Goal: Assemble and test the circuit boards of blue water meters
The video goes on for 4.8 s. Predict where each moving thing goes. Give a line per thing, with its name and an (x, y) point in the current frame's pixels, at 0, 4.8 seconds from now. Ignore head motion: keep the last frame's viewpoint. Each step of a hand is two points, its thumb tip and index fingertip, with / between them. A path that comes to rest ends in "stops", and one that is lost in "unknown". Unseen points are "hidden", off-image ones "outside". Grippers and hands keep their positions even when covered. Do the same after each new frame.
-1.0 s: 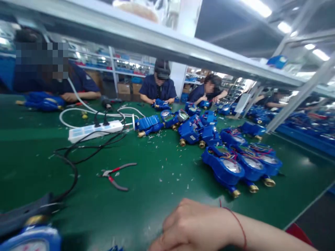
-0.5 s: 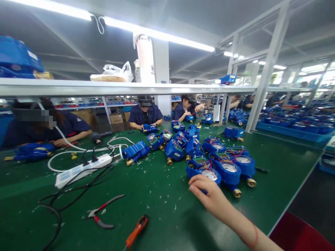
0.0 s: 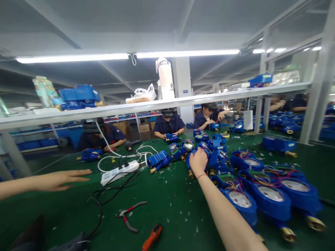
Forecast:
blue water meter: (159, 160) (84, 190)
right hand: (189, 153)/(193, 150) (99, 183)/(98, 185)

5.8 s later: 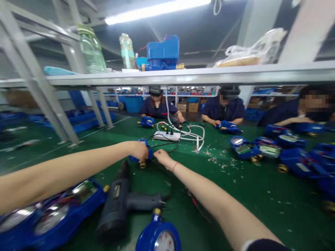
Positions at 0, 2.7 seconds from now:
blue water meter: (244, 148) (215, 160)
left hand: (154, 159)/(156, 159) (95, 131)/(100, 134)
right hand: (149, 155)/(150, 154) (223, 158)/(220, 166)

